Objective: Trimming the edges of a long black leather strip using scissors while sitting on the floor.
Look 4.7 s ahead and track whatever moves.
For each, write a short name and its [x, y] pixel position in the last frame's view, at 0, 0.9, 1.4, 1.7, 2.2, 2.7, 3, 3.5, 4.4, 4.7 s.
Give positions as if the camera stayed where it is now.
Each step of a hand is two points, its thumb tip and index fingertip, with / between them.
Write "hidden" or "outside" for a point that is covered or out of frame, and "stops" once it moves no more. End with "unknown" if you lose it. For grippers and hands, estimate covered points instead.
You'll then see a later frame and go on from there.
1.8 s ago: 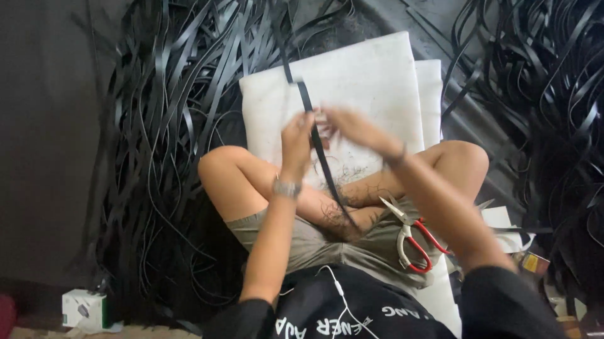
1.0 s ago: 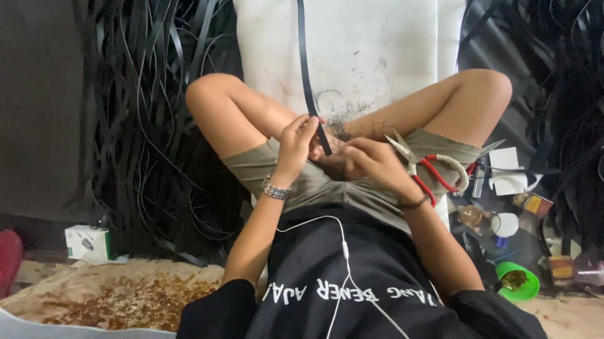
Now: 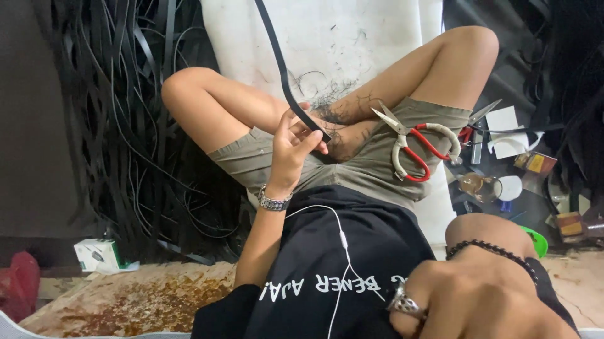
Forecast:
long black leather strip: [284, 77] [281, 75] [283, 80] [287, 87] [296, 99] [295, 101] [298, 102] [305, 103] [304, 103] [300, 106]
scissors with red and white wrapped handles: [408, 140] [402, 143] [401, 149] [374, 175] [361, 178] [362, 181] [363, 180] [364, 180] [373, 168] [370, 185]
left hand: [318, 135]/[308, 104] [321, 137]/[310, 106] [320, 137]/[310, 110] [326, 143]/[309, 108] [335, 152]/[316, 116] [334, 154]/[315, 119] [336, 157]/[316, 123] [343, 163]/[325, 128] [324, 143]/[317, 113] [328, 149]/[311, 117]
right hand: outside/[528, 334] [399, 176]/[412, 165] [395, 164]/[404, 132] [352, 182]/[361, 154] [345, 182]/[355, 162] [348, 186]/[357, 166] [351, 181]/[362, 171] [353, 179]/[363, 172] [356, 170]/[360, 170] [364, 184]/[368, 174]

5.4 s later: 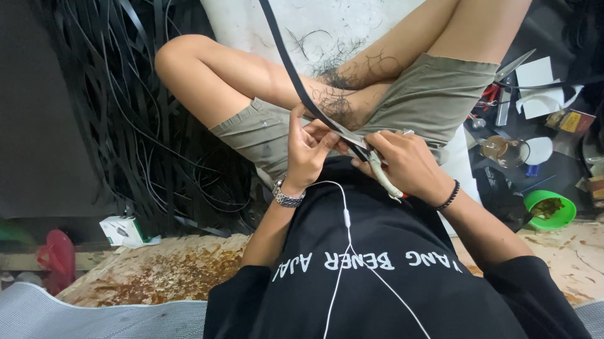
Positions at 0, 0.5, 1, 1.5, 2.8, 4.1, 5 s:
long black leather strip: [296, 83] [296, 86] [300, 83] [284, 88] [304, 98] [307, 87] [301, 104]
scissors with red and white wrapped handles: [371, 156] [370, 155] [372, 150] [367, 159] [365, 154] [381, 143] [366, 155]
left hand: [335, 133]/[312, 100] [334, 134]/[312, 100] [328, 129]/[313, 96] [317, 122]/[295, 91] [335, 130]/[313, 103] [343, 134]/[322, 102] [321, 123]/[305, 105]
right hand: [360, 161]/[368, 144] [365, 157]/[371, 147] [354, 147]/[361, 149] [353, 164]/[363, 149] [359, 157]/[368, 147] [359, 145]/[372, 150] [361, 154]/[369, 149]

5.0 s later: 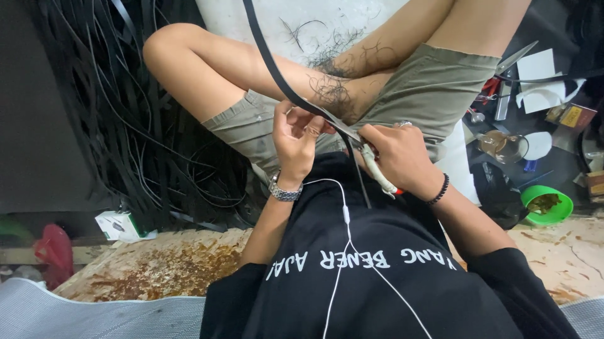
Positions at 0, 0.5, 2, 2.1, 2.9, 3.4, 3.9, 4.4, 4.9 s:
long black leather strip: [296, 99] [303, 98] [306, 86] [300, 85] [289, 96] [294, 99] [296, 100] [302, 100] [309, 101]
scissors with red and white wrapped handles: [364, 151] [365, 146] [377, 146] [379, 143] [376, 145] [365, 145] [362, 143] [363, 140] [365, 138]
left hand: [317, 118]/[300, 100] [326, 121]/[307, 97] [310, 101]/[302, 79] [308, 99]/[299, 77] [301, 106]/[288, 94] [308, 110]/[294, 94] [315, 114]/[299, 97] [323, 119]/[305, 100] [333, 123]/[314, 97]
right hand: [359, 149]/[367, 144] [361, 144]/[369, 140] [364, 148]/[371, 149] [365, 147]/[371, 151] [366, 149]/[375, 133] [360, 148]/[368, 139] [358, 144]/[365, 137] [359, 141]/[363, 131] [359, 138]/[367, 129]

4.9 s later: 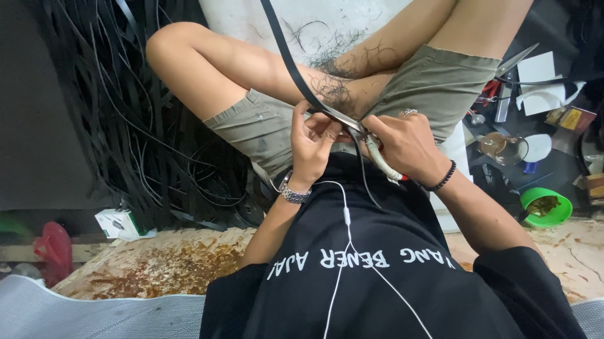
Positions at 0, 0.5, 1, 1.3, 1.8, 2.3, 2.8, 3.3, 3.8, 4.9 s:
long black leather strip: [313, 102] [300, 94] [318, 88] [305, 93] [312, 101] [313, 101] [311, 103] [321, 99] [303, 101] [310, 106]
scissors with red and white wrapped handles: [368, 139] [380, 137] [377, 141] [392, 132] [368, 140] [367, 140] [367, 142] [374, 147] [370, 147] [363, 141]
left hand: [336, 124]/[318, 97] [313, 109]/[289, 85] [332, 113]/[322, 91] [315, 107]/[302, 84] [327, 117]/[311, 98] [332, 123]/[309, 92] [335, 128]/[310, 96] [336, 126]/[320, 97] [320, 115]/[301, 94] [332, 125]/[313, 97]
right hand: [362, 139]/[370, 130] [365, 143]/[372, 137] [364, 142]/[371, 139] [373, 141]/[381, 143] [372, 141]/[373, 137] [373, 137]/[374, 139] [374, 140]/[373, 139] [360, 150]/[369, 147] [364, 151]/[373, 142] [364, 134]/[367, 136]

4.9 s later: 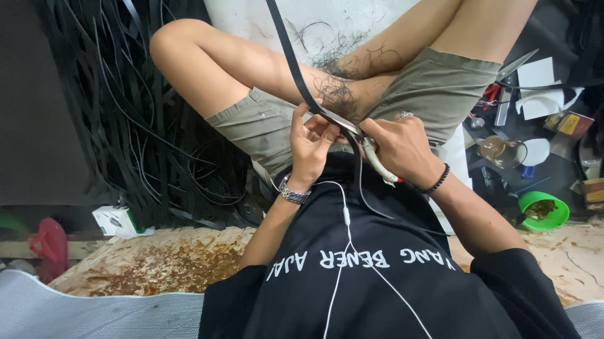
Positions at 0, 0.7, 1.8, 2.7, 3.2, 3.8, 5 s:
scissors with red and white wrapped handles: [366, 142] [392, 156] [365, 149] [362, 141] [365, 141] stops
left hand: [336, 126]/[317, 98] [304, 98]/[279, 73] [312, 109]/[302, 100] [330, 125]/[311, 99] [337, 128]/[319, 101] [340, 131]/[323, 104] [313, 107]/[290, 85]
right hand: [368, 135]/[371, 138] [383, 166]/[386, 139] [356, 154]/[363, 136] [360, 143]/[366, 134] [360, 143]/[369, 136] [374, 142]/[370, 142] [358, 149]/[367, 138]

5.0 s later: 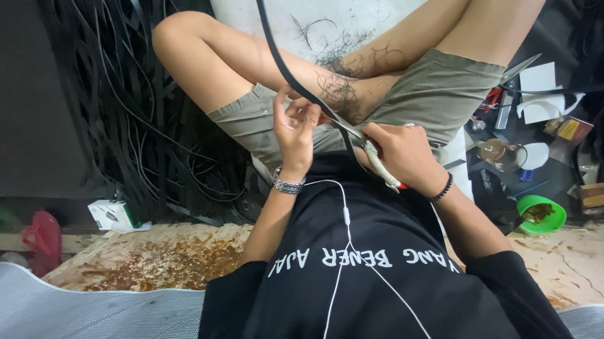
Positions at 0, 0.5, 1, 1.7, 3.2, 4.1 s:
long black leather strip: [315, 100] [321, 104] [325, 107] stops
scissors with red and white wrapped handles: [367, 146] [366, 144] [367, 141] [380, 132] [369, 142] [377, 132]
left hand: [315, 106]/[292, 84] [328, 116]/[306, 92] [332, 120]/[309, 93] [335, 123]/[316, 96] [331, 118]/[318, 99] [334, 122]/[316, 97]
right hand: [360, 150]/[369, 139] [376, 140]/[369, 137] [372, 138]/[373, 140] [362, 135]/[373, 144] [366, 143]/[374, 140] [355, 134]/[365, 133]

